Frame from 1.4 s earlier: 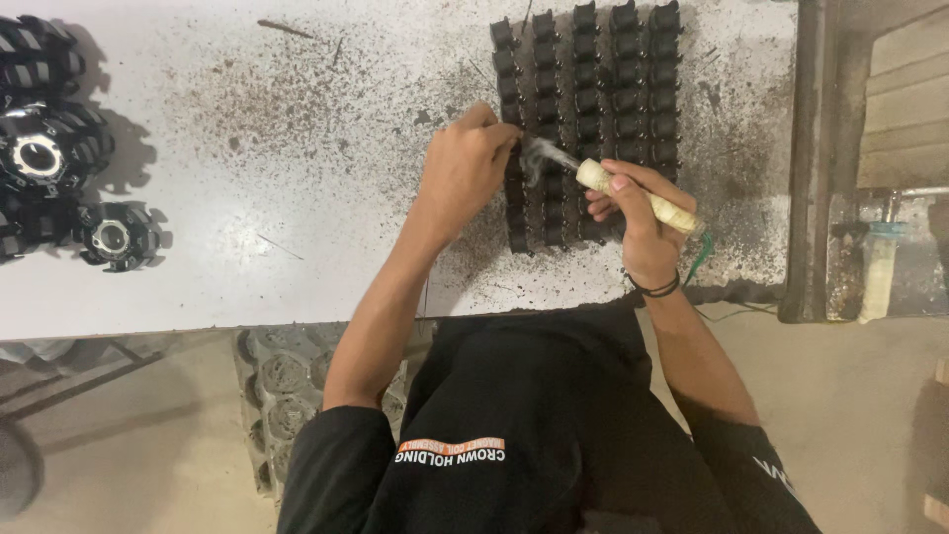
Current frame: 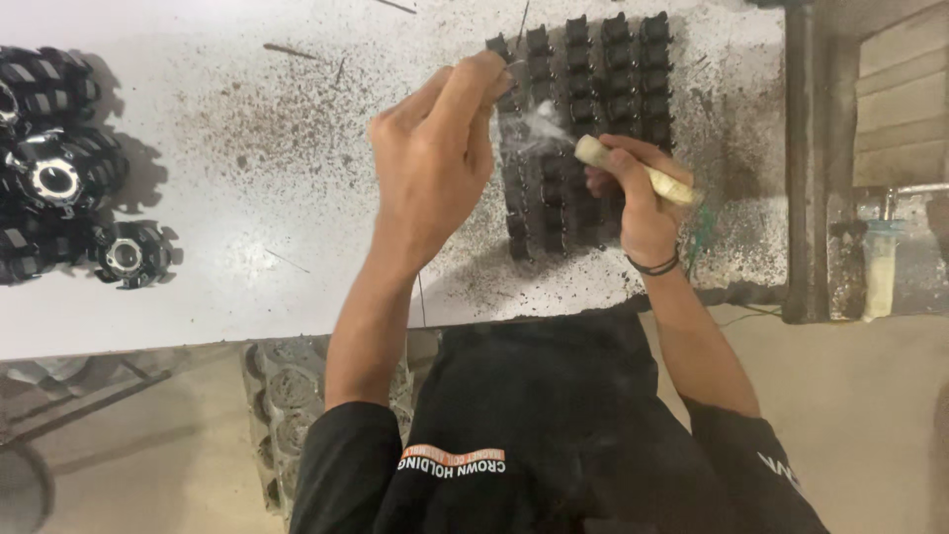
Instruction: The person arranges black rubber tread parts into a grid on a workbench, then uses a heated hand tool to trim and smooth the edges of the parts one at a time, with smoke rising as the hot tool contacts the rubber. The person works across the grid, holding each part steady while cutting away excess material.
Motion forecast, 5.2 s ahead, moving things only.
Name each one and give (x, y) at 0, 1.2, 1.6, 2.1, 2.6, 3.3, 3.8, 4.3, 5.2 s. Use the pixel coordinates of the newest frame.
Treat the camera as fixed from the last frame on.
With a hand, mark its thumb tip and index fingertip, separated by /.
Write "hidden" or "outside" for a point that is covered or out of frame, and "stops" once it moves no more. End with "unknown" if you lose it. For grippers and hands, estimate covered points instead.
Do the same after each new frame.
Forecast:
soldering iron with cream handle: (615, 162) (614, 165) (609, 163) (614, 137) (607, 137) (608, 137) (621, 130) (607, 98) (612, 100)
thin solder wire: (421, 294) hidden hidden (421, 280) (432, 295) (435, 296) (432, 298) (424, 272) (436, 292)
left hand: (492, 90)/(502, 89) (501, 129)/(511, 121) (503, 123)/(508, 119) (482, 37)/(496, 14) (502, 95)/(506, 93) (497, 103)/(509, 94) (504, 94)/(505, 91) (459, 5)/outside (502, 76)/(506, 79)
right hand: (623, 154)/(609, 142) (620, 157)/(607, 143) (618, 156)/(605, 142) (631, 133)/(623, 117) (613, 131)/(601, 114) (617, 129)/(604, 116) (625, 124)/(611, 109) (618, 92)/(604, 78) (622, 92)/(606, 83)

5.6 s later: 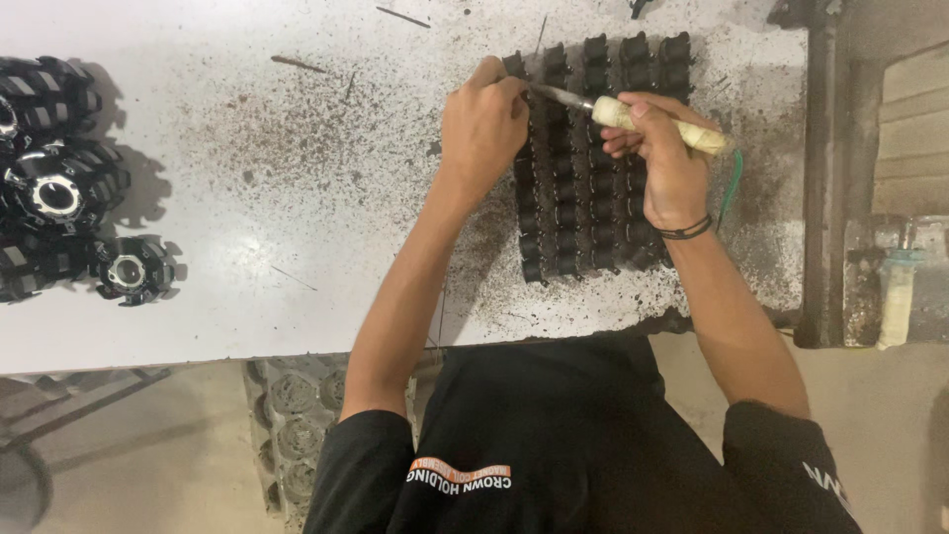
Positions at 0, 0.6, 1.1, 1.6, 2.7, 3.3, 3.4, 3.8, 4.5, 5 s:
soldering iron with cream handle: (630, 117) (631, 113) (621, 82) (618, 88) (623, 88) (657, 90) (655, 94) (653, 95) (659, 93) (666, 109)
left hand: (512, 97)/(519, 91) (519, 81)/(516, 82) (490, 28)/(505, 15) (506, 61)/(516, 54) (510, 56)/(510, 61) (527, 26)/(545, 11) (528, 57)/(545, 47) (541, 56)/(544, 59) (537, 61)/(543, 58) (530, 72)/(536, 65)
right hand: (643, 106)/(627, 98) (642, 107)/(627, 93) (625, 73)/(608, 62) (630, 79)/(613, 68) (632, 80)/(615, 68) (666, 85)/(652, 72) (662, 88)/(649, 72) (662, 89)/(646, 75) (668, 85)/(656, 71) (681, 98)/(668, 87)

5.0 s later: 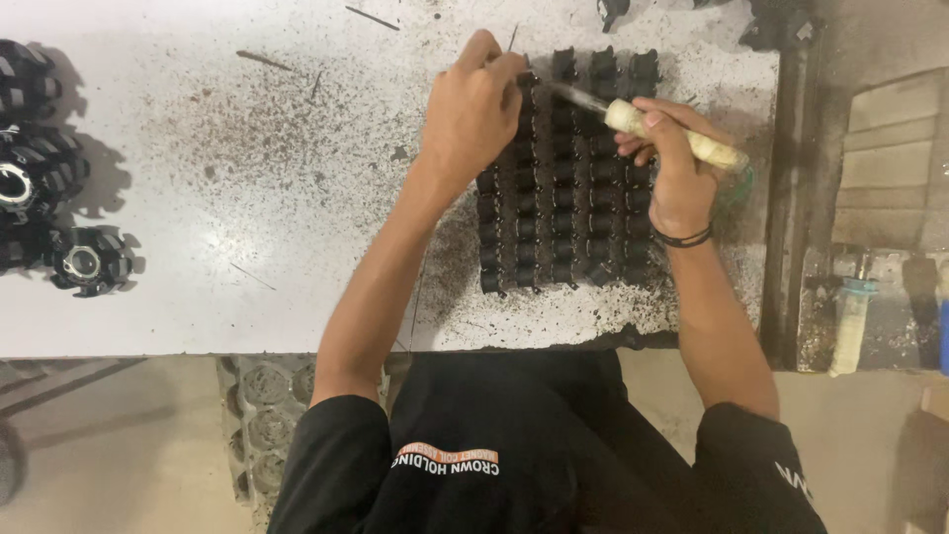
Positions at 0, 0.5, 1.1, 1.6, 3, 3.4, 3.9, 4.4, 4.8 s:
soldering iron with cream handle: (641, 125) (634, 133) (640, 132) (635, 132) (642, 157) (639, 158) (674, 165) (640, 183) (647, 184)
thin solder wire: (417, 301) (419, 306) (421, 312) (421, 305) (421, 322) (421, 321) (415, 322) hidden hidden
left hand: (507, 79)/(513, 72) (518, 99)/(524, 94) (523, 96)/(527, 89) (526, 85)/(525, 83) (524, 122)/(529, 120) (522, 120)/(529, 120) (508, 122)/(510, 115) (526, 145)/(530, 145) (528, 144)/(526, 147)
right hand: (655, 114)/(643, 101) (644, 123)/(632, 111) (652, 121)/(641, 107) (642, 123)/(630, 110) (658, 146)/(644, 133) (650, 152)/(638, 137) (689, 155)/(672, 138) (649, 173)/(636, 161) (659, 176)/(643, 162)

